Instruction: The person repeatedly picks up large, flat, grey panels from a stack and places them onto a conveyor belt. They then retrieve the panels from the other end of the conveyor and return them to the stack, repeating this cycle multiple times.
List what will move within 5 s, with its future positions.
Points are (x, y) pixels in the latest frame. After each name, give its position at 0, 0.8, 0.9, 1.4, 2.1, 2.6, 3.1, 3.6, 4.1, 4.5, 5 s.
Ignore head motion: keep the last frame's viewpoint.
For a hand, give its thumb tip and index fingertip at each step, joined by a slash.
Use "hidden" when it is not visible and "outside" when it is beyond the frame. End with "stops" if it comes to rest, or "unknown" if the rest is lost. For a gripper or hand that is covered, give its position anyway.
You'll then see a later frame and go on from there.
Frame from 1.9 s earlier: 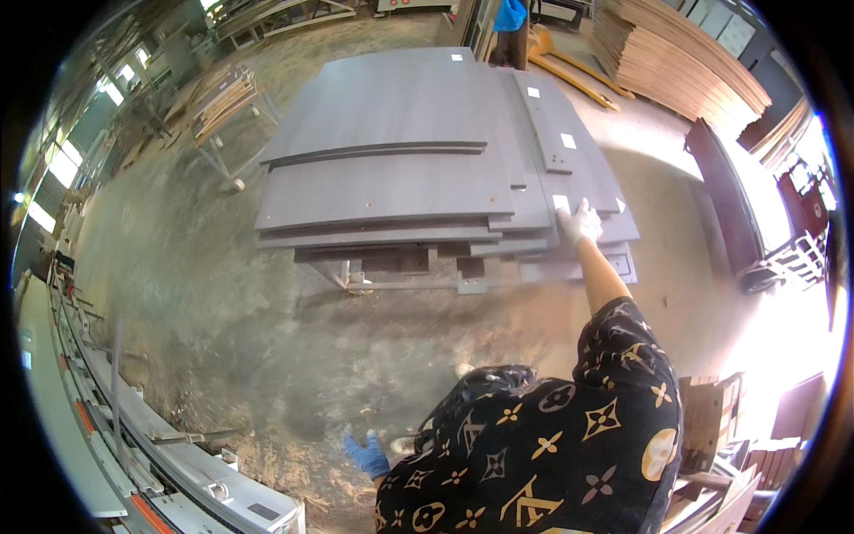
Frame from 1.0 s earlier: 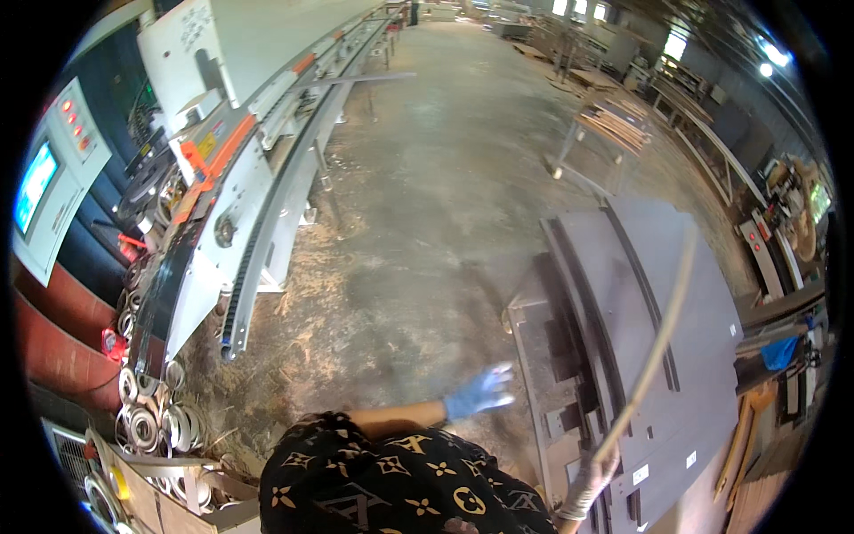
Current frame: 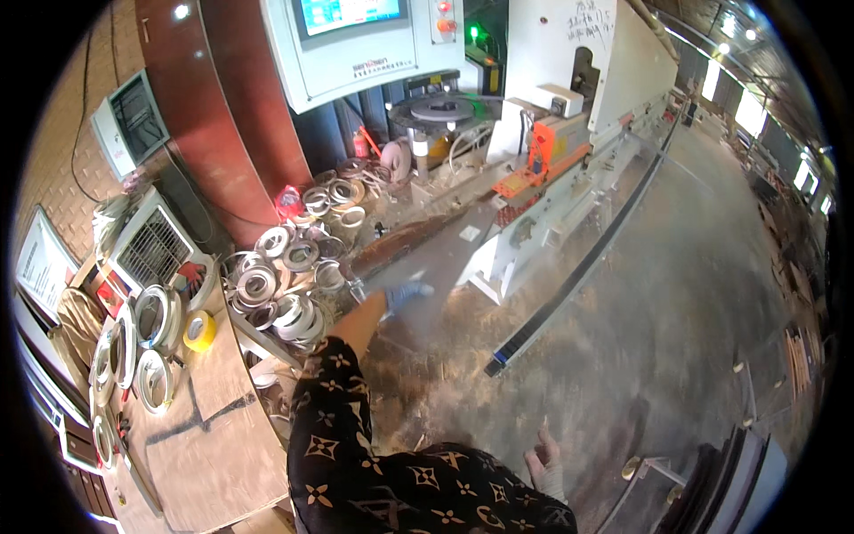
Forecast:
short narrow grey panel: (440, 264) (438, 239) (440, 237) (457, 227) hidden hidden hidden hidden hidden hidden hidden
long narrow grey panel: hidden hidden hidden hidden hidden hidden hidden outside (495, 368) (416, 306) (417, 256)
left hand: (428, 290)/(432, 289) (392, 289)/(378, 271) (397, 285)/(382, 267) (441, 252)/(426, 236) (497, 385)/(501, 367) (510, 471)/(511, 459) outside (527, 482)/(533, 467) (319, 385)/(316, 378) (287, 395)/(278, 389) (336, 340)/(322, 326)
right hand: (526, 454)/(539, 434) (519, 443)/(530, 430) (518, 439)/(529, 425) (526, 449)/(541, 436) outside unknown

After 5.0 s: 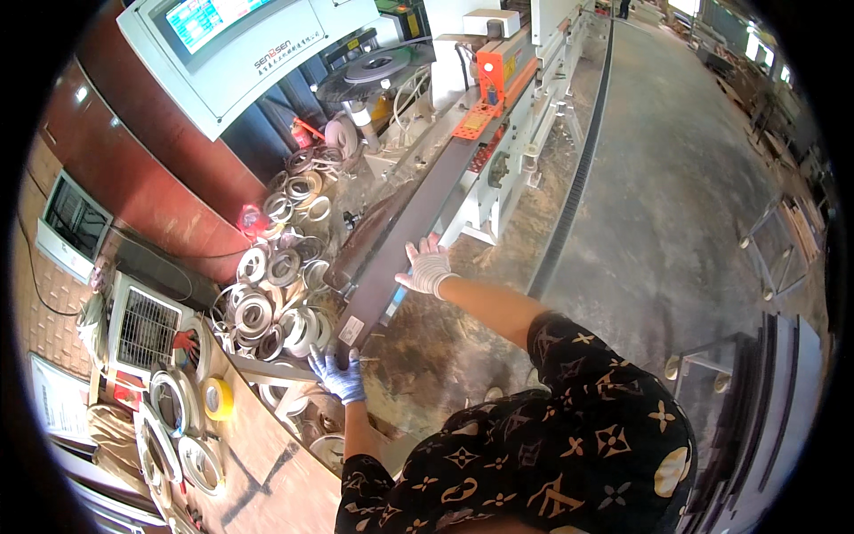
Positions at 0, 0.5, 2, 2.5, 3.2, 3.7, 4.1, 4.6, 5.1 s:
long narrow grey panel: (404, 236) (403, 223) (410, 215) (411, 213) (413, 206) (457, 176) hidden hidden hidden
left hand: (352, 351)/(332, 343) (351, 338)/(337, 328) (351, 339)/(336, 329) (352, 337)/(338, 328) (375, 296)/(361, 290) (492, 360)/(493, 347) (538, 394)/(542, 387) (564, 444)/(565, 436) (587, 454)/(579, 449)
right hand: (401, 277)/(412, 244) (407, 271)/(410, 232) (410, 276)/(409, 235) (410, 272)/(410, 233) (422, 234)/(428, 203) (576, 387)/(576, 376) (644, 522)/(645, 528) outside outside

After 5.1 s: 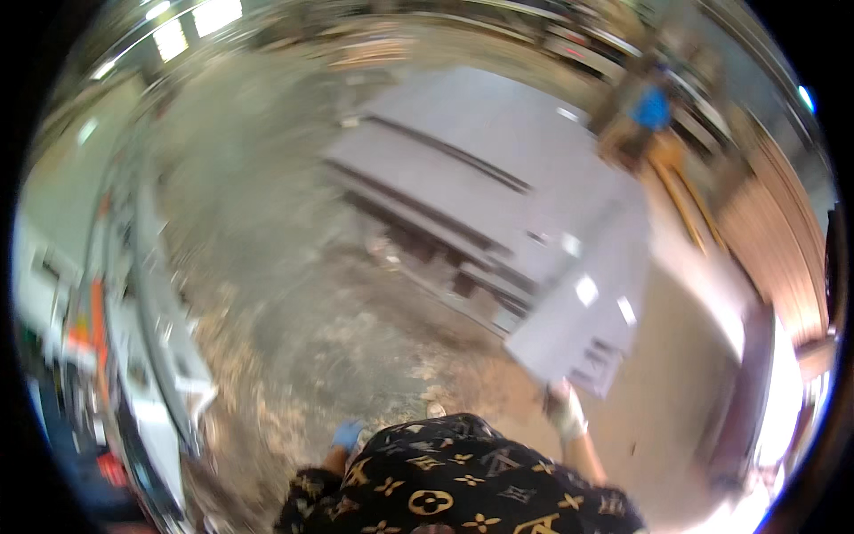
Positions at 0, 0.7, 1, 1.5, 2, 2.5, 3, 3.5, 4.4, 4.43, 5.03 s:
medium-width grey panel: (591, 287) (475, 289) (253, 354) (158, 484) (139, 471) (129, 457) (124, 444) (122, 435) (111, 401) (111, 399) hidden
left hand: (359, 426)/(358, 427) (384, 399)/(386, 387) (242, 461)/(252, 451) outside (189, 498)/(168, 492) (169, 484)/(153, 471) (159, 469)/(143, 455) (161, 469)/(143, 453) (145, 409)/(130, 405) (146, 406)/(132, 403) (247, 373)/(234, 359)
right hand: (558, 375)/(555, 378) (487, 342)/(487, 318) (282, 386)/(277, 376) (172, 477)/(173, 474) (154, 459)/(156, 453) (191, 409)/(196, 411) (319, 358)/(322, 358) (318, 369)/(323, 370) (372, 389)/(377, 385) (389, 379)/(393, 378) (534, 189)/(540, 199)

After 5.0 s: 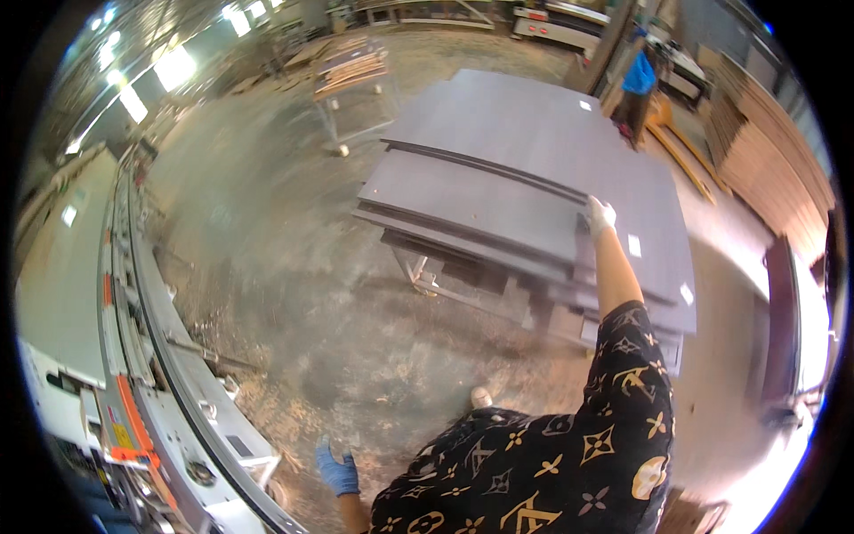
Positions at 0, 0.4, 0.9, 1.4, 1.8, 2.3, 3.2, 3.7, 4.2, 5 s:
squarish grey panel: (500, 131) (501, 141) (539, 237) (458, 315) (303, 433) (242, 488) (218, 475) (204, 451) (186, 411) (150, 354)
squarish grey panel: (487, 170) (487, 170) (487, 170) (487, 170) (487, 170) (487, 170) (487, 170) (487, 170) (487, 170) (481, 134)
left hand: (342, 455)/(322, 445) (375, 429)/(358, 418) (449, 325)/(451, 319) (424, 377)/(419, 362) (305, 500)/(303, 488) outside outside (223, 520)/(225, 516) (223, 474)/(204, 461) (312, 327)/(297, 317)
right hand: (582, 194)/(587, 201) (583, 197)/(586, 204) (612, 375)/(604, 369) (647, 342)/(632, 342) (463, 329)/(452, 334) (297, 408)/(298, 412) (270, 412)/(277, 418) (247, 397)/(250, 405) (376, 332)/(374, 320) (553, 209)/(560, 207)

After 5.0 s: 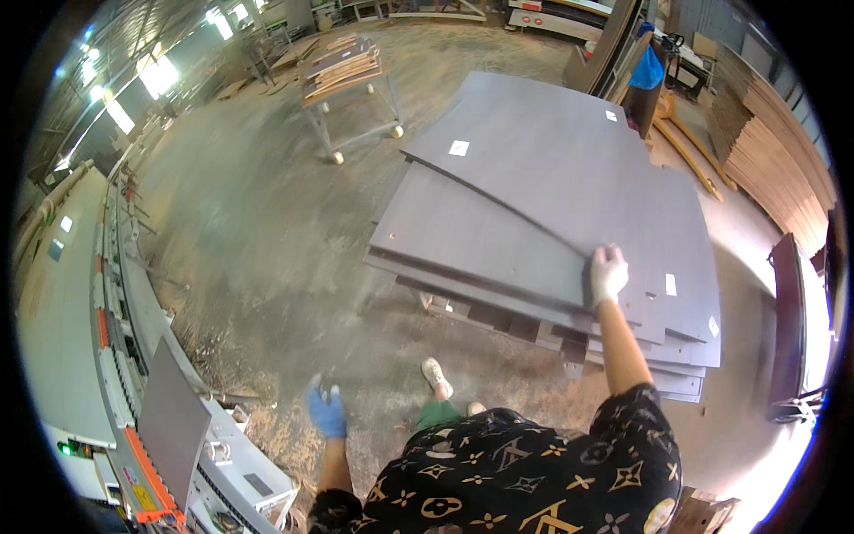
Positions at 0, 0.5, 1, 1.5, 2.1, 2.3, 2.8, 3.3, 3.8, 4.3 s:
squarish grey panel: (527, 160) (521, 159) (531, 173) (515, 190) (439, 403) (433, 430) (293, 526) outside outside outside
left hand: (336, 385)/(317, 374) (413, 153)/(404, 136) (433, 134)/(419, 121) (388, 236)/(378, 211) (372, 473)/(378, 465) (371, 533)/(372, 516) outside outside outside outside
right hand: (602, 247)/(608, 244) (566, 259)/(584, 249) (563, 265)/(587, 254) (592, 282)/(596, 273) (623, 396)/(619, 376) (588, 350)/(575, 347) (343, 443)/(344, 442) (304, 529)/(294, 498) (311, 530)/(293, 497) (289, 504)/(264, 472)

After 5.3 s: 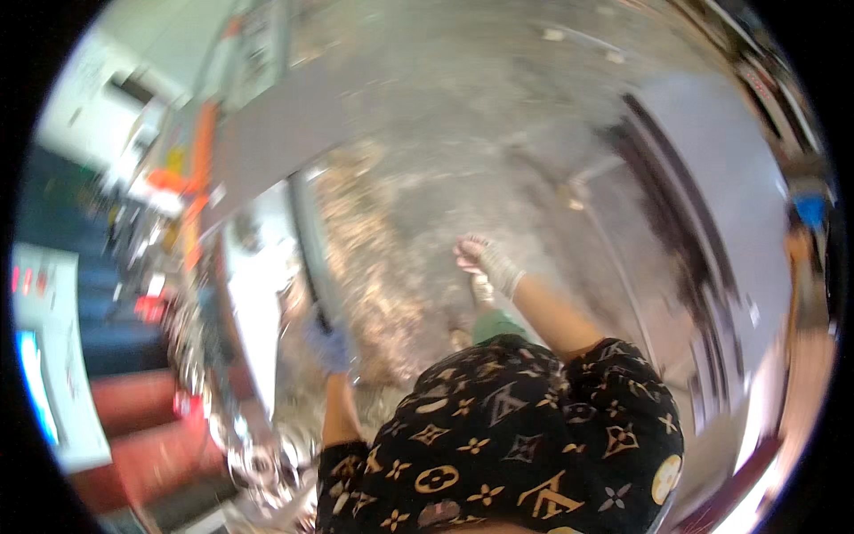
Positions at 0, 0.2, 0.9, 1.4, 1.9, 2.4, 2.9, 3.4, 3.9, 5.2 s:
large grey panel: (721, 187) (721, 187) (729, 167) (723, 195) (728, 189) (698, 222) (664, 233) (539, 225) (390, 338) (318, 338)
left hand: (336, 318)/(317, 307) (344, 319)/(325, 311) (484, 258)/(472, 244) (683, 259)/(678, 266) (690, 232)/(684, 240) (566, 280)/(565, 290) (469, 198)/(473, 212) (363, 337)/(370, 330) (410, 509)/(414, 491) (443, 467)/(444, 444)
right hand: (465, 241)/(461, 239) (655, 266)/(661, 261) (727, 291)/(724, 293) (694, 290)/(681, 285) (725, 273)/(712, 261) (716, 318)/(708, 307) (703, 346)/(695, 334) (693, 298)/(681, 283) (545, 218)/(528, 216) (406, 303)/(415, 317)

